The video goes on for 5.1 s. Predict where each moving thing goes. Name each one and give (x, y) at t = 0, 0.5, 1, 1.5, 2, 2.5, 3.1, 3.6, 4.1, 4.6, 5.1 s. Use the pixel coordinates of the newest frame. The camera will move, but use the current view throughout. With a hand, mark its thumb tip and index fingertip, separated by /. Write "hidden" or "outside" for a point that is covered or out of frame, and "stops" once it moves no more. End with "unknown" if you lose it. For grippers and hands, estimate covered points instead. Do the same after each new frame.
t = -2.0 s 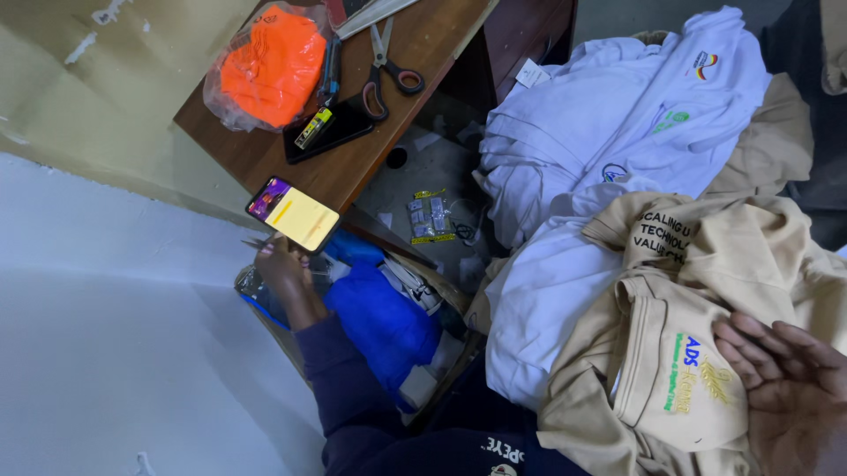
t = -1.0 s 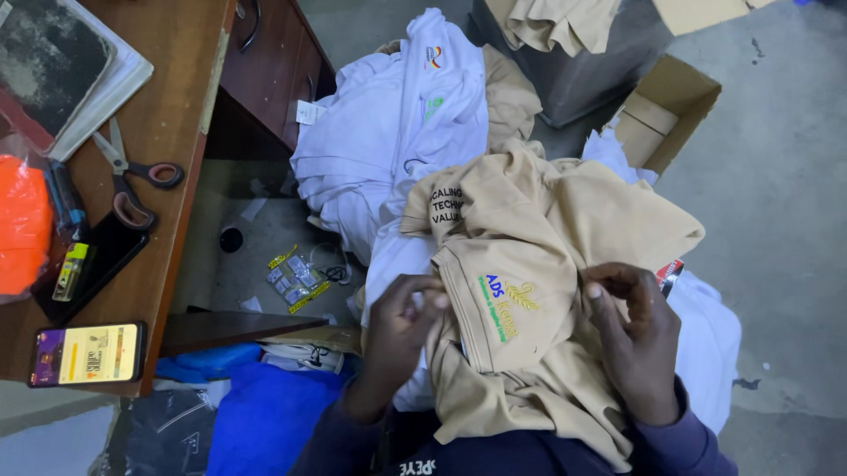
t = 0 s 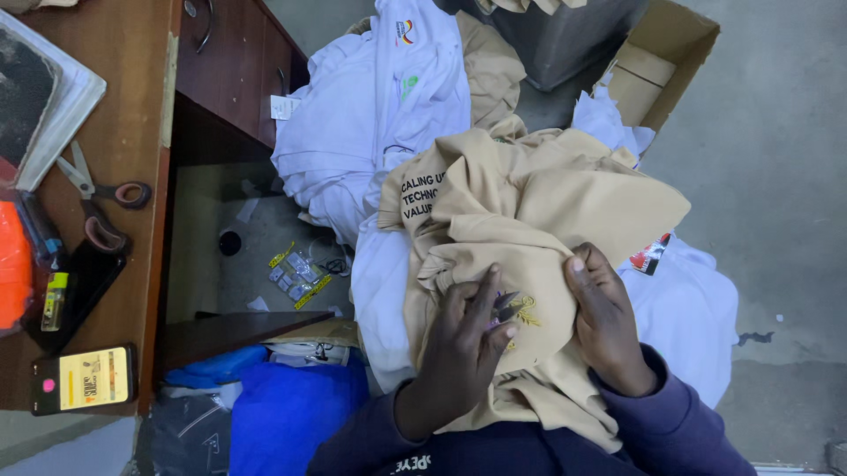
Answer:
beige printed polo shirt: (523, 258) (535, 268) (520, 269) (528, 277) (546, 289) (546, 282) (542, 280) (538, 271) (536, 251) (532, 239) (534, 248)
white polo shirt with logos: (401, 98) (401, 98) (401, 98) (401, 98) (401, 98) (401, 98) (401, 98) (401, 98) (401, 98) (391, 89) (376, 117)
small thread snips: (503, 307) (516, 335) (529, 365) (370, 256) (454, 194) hidden hidden hidden hidden hidden hidden
left hand: (509, 326)/(494, 270) (428, 297)/(448, 272) (523, 354)/(560, 331) (397, 236)/(366, 193) (477, 196)/(476, 166) (485, 314)/(507, 285) (520, 384)/(561, 373) (422, 219)/(436, 200) (413, 175)/(422, 182) (381, 128)/(386, 130) (406, 201)/(399, 209)
right hand: (573, 256)/(568, 280) (623, 330)/(630, 355) (533, 245)/(540, 226) (519, 298)/(536, 303) (550, 364)/(530, 380) (585, 425)/(588, 427) (484, 270)/(494, 252) (473, 277)/(491, 273) (459, 264)/(443, 235) (458, 265)/(450, 255) (484, 193)/(463, 195)

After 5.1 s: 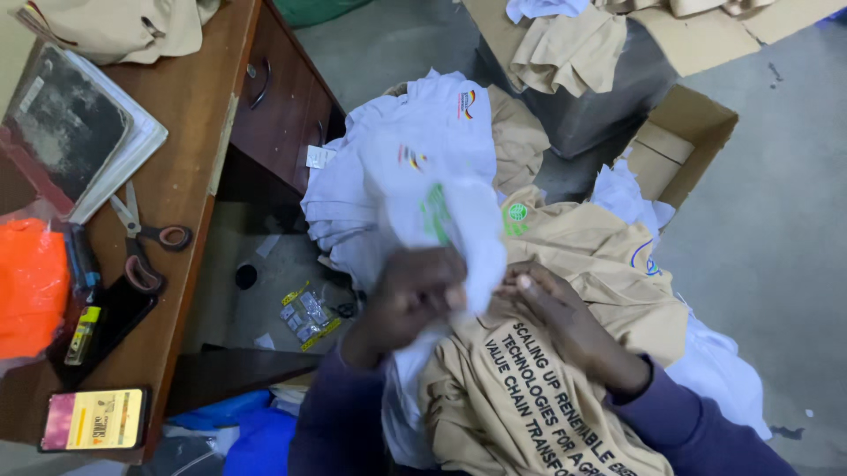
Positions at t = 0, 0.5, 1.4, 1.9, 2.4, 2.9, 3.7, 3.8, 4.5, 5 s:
beige printed polo shirt: (562, 331) outside stops
white polo shirt with logos: (437, 218) (549, 329) (577, 366) (556, 374) (552, 367) (540, 347) (541, 347) (542, 349) (548, 357) (545, 349)
small thread snips: hidden outside (546, 446) outside (576, 455) (554, 458) (550, 447) (552, 445) (555, 413) (555, 399)
left hand: (460, 300)/(446, 299) (498, 469)/(499, 475) (557, 449)/(587, 429) outside (571, 474)/(572, 420) (557, 470)/(547, 429) (549, 460)/(541, 430) (552, 459)/(544, 428) (540, 422)/(557, 397) (537, 403)/(559, 382)
right hand: (522, 281)/(499, 278) (657, 321)/(646, 352) outside (611, 463)/(606, 436) (616, 467)/(586, 425) (618, 464)/(599, 430) (598, 470)/(605, 432) (605, 473)/(603, 431) outside/(593, 442) (598, 475)/(593, 443)

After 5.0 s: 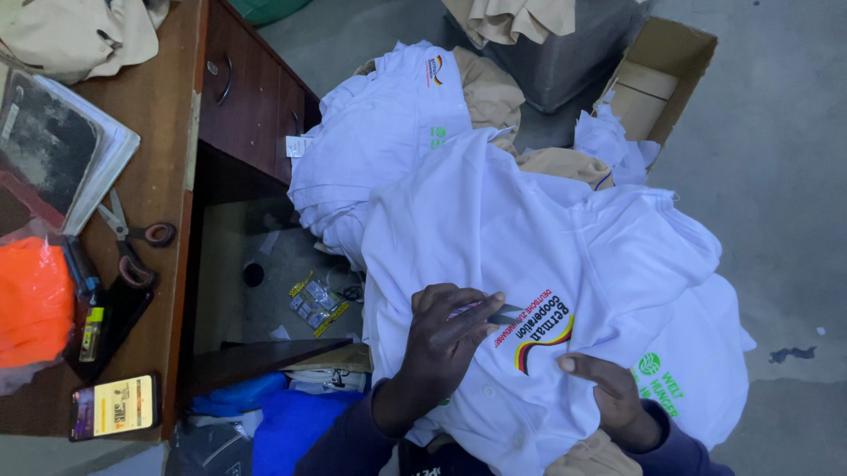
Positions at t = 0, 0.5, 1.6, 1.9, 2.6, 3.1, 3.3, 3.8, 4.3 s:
white polo shirt with logos: (507, 280) (507, 280) (510, 276) (511, 278) (491, 286) (431, 293) (431, 271) (439, 293) (438, 288)
small thread snips: (502, 315) (502, 317) (511, 331) (506, 331) (361, 397) (334, 361) (325, 349) (305, 323) (449, 353)
left hand: (488, 323)/(500, 297) (492, 324)/(501, 298) (501, 334)/(511, 314) (498, 327)/(507, 311) (428, 379)/(437, 354) (326, 280)/(342, 268) (345, 266)/(351, 238) (313, 340)/(304, 288) (470, 351)/(489, 318)
right hand: (571, 391)/(565, 363) (566, 386)/(569, 363) (565, 386)/(566, 357) (575, 385)/(560, 354) (616, 310)/(688, 223) (516, 421)/(554, 387) (552, 286)/(524, 261) (540, 362)/(507, 340) (530, 398)/(509, 360)

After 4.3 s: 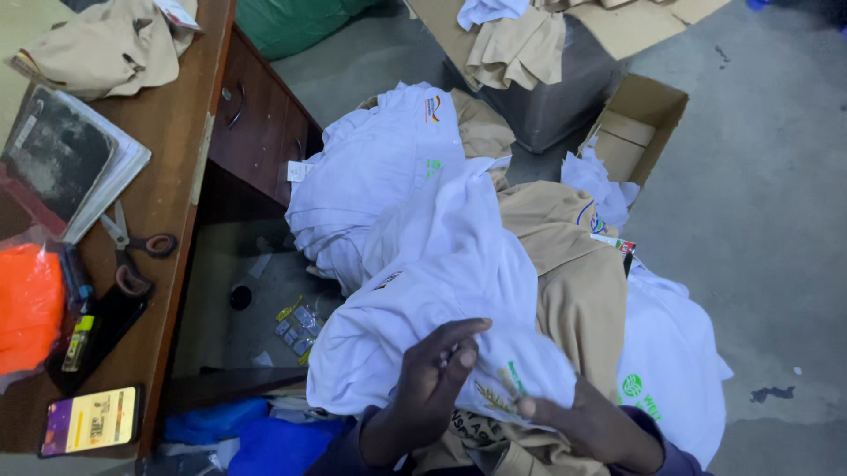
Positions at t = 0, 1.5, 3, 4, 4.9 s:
small thread snips: (447, 354) (516, 370) (500, 359) (499, 357) (489, 352)
left hand: (468, 351)/(485, 324) (515, 389)/(509, 351) (494, 378)/(489, 341) (497, 373)/(487, 347) (486, 369)/(479, 339)
right hand: (521, 406)/(501, 372) (539, 340)/(531, 340) (540, 382)/(553, 349) (543, 381)/(562, 341) (556, 332)/(514, 315)

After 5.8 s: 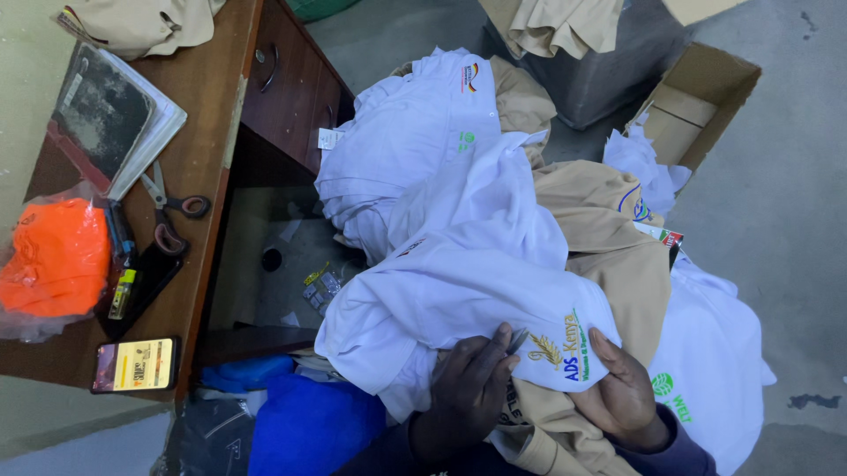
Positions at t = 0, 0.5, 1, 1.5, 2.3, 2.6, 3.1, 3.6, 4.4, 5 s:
small thread snips: (515, 342) (515, 342) (515, 343) (518, 346) (516, 340) (516, 338) (539, 353) (534, 351) (536, 351) (540, 346)
left hand: (510, 356)/(506, 329) (514, 358)/(505, 329) (512, 357)/(505, 330) (513, 362)/(508, 332) (511, 354)/(508, 326) (508, 352)/(513, 325) (535, 369)/(531, 332) (530, 365)/(527, 334) (532, 365)/(528, 331) (536, 361)/(532, 329)
right hand: (590, 333)/(548, 304) (592, 335)/(551, 307) (591, 333)/(553, 300) (595, 330)/(555, 301) (593, 332)/(554, 302) (594, 332)/(558, 299) (592, 332)/(577, 294) (587, 332)/(566, 296) (595, 332)/(566, 293) (590, 332)/(559, 299)

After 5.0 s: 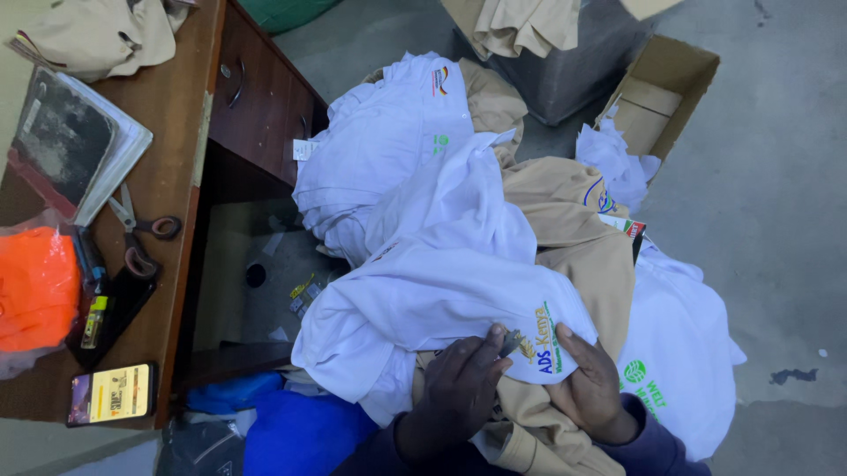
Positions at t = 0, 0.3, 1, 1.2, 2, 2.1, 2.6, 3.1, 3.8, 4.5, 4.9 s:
small thread snips: (508, 344) (507, 341) (514, 354) (516, 352) (516, 344) (519, 352) (521, 354) (515, 361) (520, 357) (520, 350) (530, 353)
left hand: (505, 359)/(499, 328) (503, 357)/(498, 330) (512, 367)/(507, 334) (514, 367)/(507, 334) (509, 359)/(509, 335) (514, 368)/(511, 337) (512, 370)/(511, 336) (510, 374)/(506, 340) (516, 373)/(509, 339) (516, 363)/(509, 335) (520, 370)/(521, 342)
right hand: (558, 326)/(529, 296) (559, 324)/(533, 293) (560, 323)/(541, 289) (553, 326)/(532, 296) (553, 327)/(535, 292) (556, 324)/(540, 294) (540, 358)/(554, 324) (553, 325)/(531, 304) (555, 327)/(536, 304) (553, 327)/(535, 299) (564, 325)/(544, 298)

